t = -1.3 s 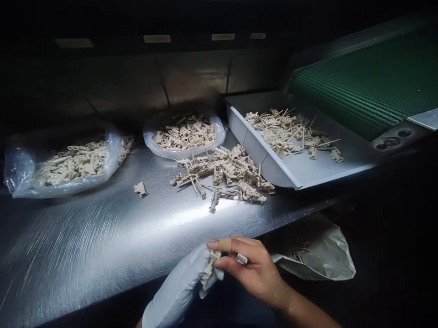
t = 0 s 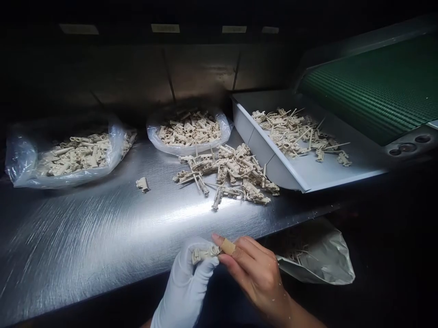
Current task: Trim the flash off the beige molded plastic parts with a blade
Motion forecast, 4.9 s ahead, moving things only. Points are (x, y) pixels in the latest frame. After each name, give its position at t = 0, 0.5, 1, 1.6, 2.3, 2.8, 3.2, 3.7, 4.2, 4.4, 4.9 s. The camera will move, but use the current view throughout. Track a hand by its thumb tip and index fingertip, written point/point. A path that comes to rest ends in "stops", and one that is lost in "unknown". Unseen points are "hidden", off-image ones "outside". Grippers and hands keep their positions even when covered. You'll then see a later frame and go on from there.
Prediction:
white-handled craft knife: hidden hidden (238, 252) (225, 256) (254, 253) (251, 255) (238, 238) (231, 150) (266, 177) (270, 178) (269, 256)
short beige molded plastic part: (205, 254) (206, 256) (210, 254) (208, 259) (212, 267) (215, 254) (207, 250) (200, 153) hidden hidden hidden
beige branched plastic runner: hidden hidden hidden hidden hidden hidden hidden hidden hidden (254, 183) (229, 231)
left hand: (212, 252)/(216, 258) (213, 255)/(217, 264) (214, 252)/(219, 258) (207, 252)/(225, 258) (212, 260)/(222, 274) (216, 254)/(222, 262) (218, 251)/(213, 261) (217, 237)/(210, 245) (213, 234)/(209, 255) (212, 233)/(210, 252) (230, 238)/(225, 254)
right hand: (223, 256)/(212, 233) (223, 261)/(212, 234) (226, 257)/(217, 246) (230, 252)/(216, 249) (230, 258)/(230, 265) (229, 243)/(225, 247) (237, 240)/(225, 230) (203, 160)/(208, 148) (249, 169)/(251, 166) (255, 166)/(250, 168) (247, 250)/(237, 239)

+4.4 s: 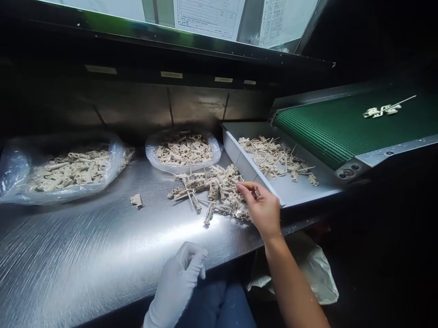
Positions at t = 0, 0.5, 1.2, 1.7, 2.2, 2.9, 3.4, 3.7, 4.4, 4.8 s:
white-handled craft knife: (253, 194) (253, 258) (245, 256) (256, 264) (264, 280) (261, 268) (258, 260) (237, 257) (255, 258) (265, 259)
long beige molded plastic part: hidden (219, 264) (227, 279) (215, 268) (226, 270) (221, 262) (217, 258) (212, 253) (221, 264) (215, 264)
short beige molded plastic part: hidden (217, 219) (224, 231) hidden hidden hidden hidden (205, 286) hidden hidden
beige branched plastic runner: (241, 199) (221, 241) (232, 254) (229, 265) (320, 254) hidden hidden hidden hidden hidden
left hand: (205, 245)/(203, 265) (221, 248)/(216, 266) (223, 255)/(226, 280) (226, 260)/(224, 279) (224, 254)/(231, 266) (231, 250)/(229, 265) (222, 241)/(224, 267) (210, 242)/(219, 257) (227, 261)/(224, 293) (217, 261)/(218, 281)
right hand: (241, 184)/(238, 186) (235, 254)/(227, 247) (234, 245)/(234, 268) (240, 252)/(237, 267) (296, 240)/(268, 256) (222, 275)/(221, 234) (220, 274)/(217, 235) (235, 264)/(227, 232) (232, 264)/(222, 240) (227, 263)/(223, 239)

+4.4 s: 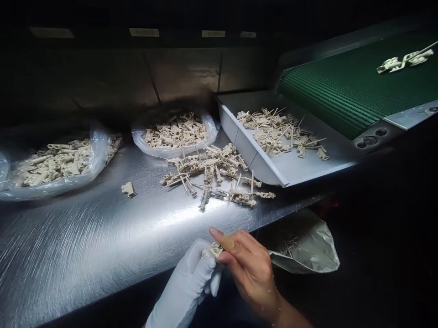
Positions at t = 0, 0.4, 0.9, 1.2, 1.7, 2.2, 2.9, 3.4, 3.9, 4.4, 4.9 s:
white-handled craft knife: (248, 247) (260, 247) (264, 246) (247, 248) (219, 250) (223, 253) (229, 257) (237, 257) stops
long beige molded plastic part: (213, 251) (207, 251) (205, 253) (210, 254) (205, 267) (203, 261) (198, 258) (200, 262) (200, 258) (202, 261) (198, 262)
left hand: (217, 249)/(216, 280) (208, 249)/(211, 268) (206, 254)/(213, 260) (208, 255)/(213, 266) (211, 243)/(199, 286) (201, 238)/(201, 282) (201, 253)/(206, 273) (200, 258)/(205, 275) (199, 258)/(205, 268) (200, 258)/(204, 277) (198, 260)/(205, 272)
right hand: (222, 255)/(210, 228) (218, 252)/(211, 228) (216, 252)/(208, 230) (221, 256)/(212, 223) (216, 259)/(207, 227) (216, 256)/(209, 220) (220, 259)/(207, 245) (219, 256)/(224, 260) (215, 254)/(222, 255) stops

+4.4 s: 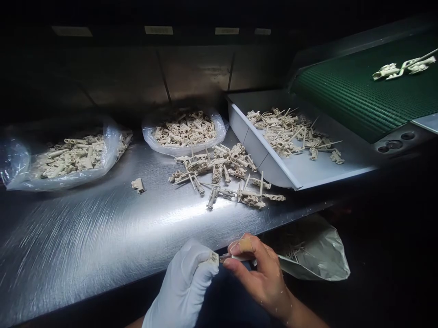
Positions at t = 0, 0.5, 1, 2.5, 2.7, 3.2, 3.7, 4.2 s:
white-handled craft knife: (246, 258) (247, 257) (249, 258) (248, 254) (241, 247) (226, 250) (246, 250) (267, 251)
long beige molded plastic part: (211, 261) (207, 261) (213, 260) (199, 298) hidden hidden hidden hidden
short beige molded plastic part: hidden hidden hidden (208, 276) (209, 265) (206, 255) stops
left hand: (210, 258)/(214, 277) (207, 260)/(215, 272) (210, 262)/(219, 267) (208, 245)/(214, 289) (209, 243)/(212, 272) (217, 254)/(212, 254) (212, 253)/(213, 260) (212, 254)/(215, 259)
right hand: (227, 261)/(232, 257) (227, 257)/(233, 256) (230, 257)/(235, 258) (222, 256)/(217, 261) (227, 248)/(220, 233) (225, 258)/(218, 226) (221, 257)/(212, 233) (221, 260)/(211, 233)

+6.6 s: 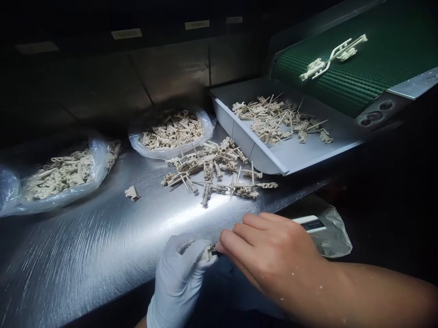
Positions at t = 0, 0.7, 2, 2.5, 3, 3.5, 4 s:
white-handled craft knife: (287, 230) (247, 234) (248, 228) (229, 251) (231, 250) (237, 243) (244, 236)
short beige molded plastic part: (207, 254) (190, 259) (196, 251) (134, 196) stops
left hand: (208, 254)/(211, 251) (204, 257)/(214, 266) (208, 251)/(215, 256) (158, 218)/(145, 204) (202, 237)/(207, 243) (210, 231)/(212, 256) (202, 229)/(208, 259)
right hand: (224, 238)/(233, 254) (221, 244)/(225, 251) (217, 257)/(215, 269) (207, 248)/(202, 250) (207, 247)/(208, 236) (201, 260)/(193, 222) (201, 259)/(193, 223)

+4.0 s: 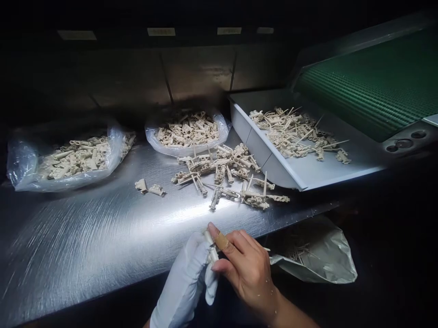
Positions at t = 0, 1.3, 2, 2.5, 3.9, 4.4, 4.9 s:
white-handled craft knife: (261, 249) hidden (272, 248) (277, 247) hidden (301, 234) (304, 244)
long beige molded plastic part: (211, 248) (216, 257) (212, 250) (212, 253) (211, 262) (206, 251) (206, 252)
left hand: (215, 234)/(218, 266) (219, 240)/(217, 270) (214, 248)/(216, 270) (212, 251)/(216, 261) (210, 241)/(212, 284) (207, 250)/(216, 249) (209, 249)/(211, 249)
right hand: (214, 265)/(208, 227) (226, 255)/(211, 235) (226, 249)/(218, 227) (226, 250)/(217, 227) (229, 249)/(220, 220) (229, 244)/(227, 235) (234, 245)/(236, 261)

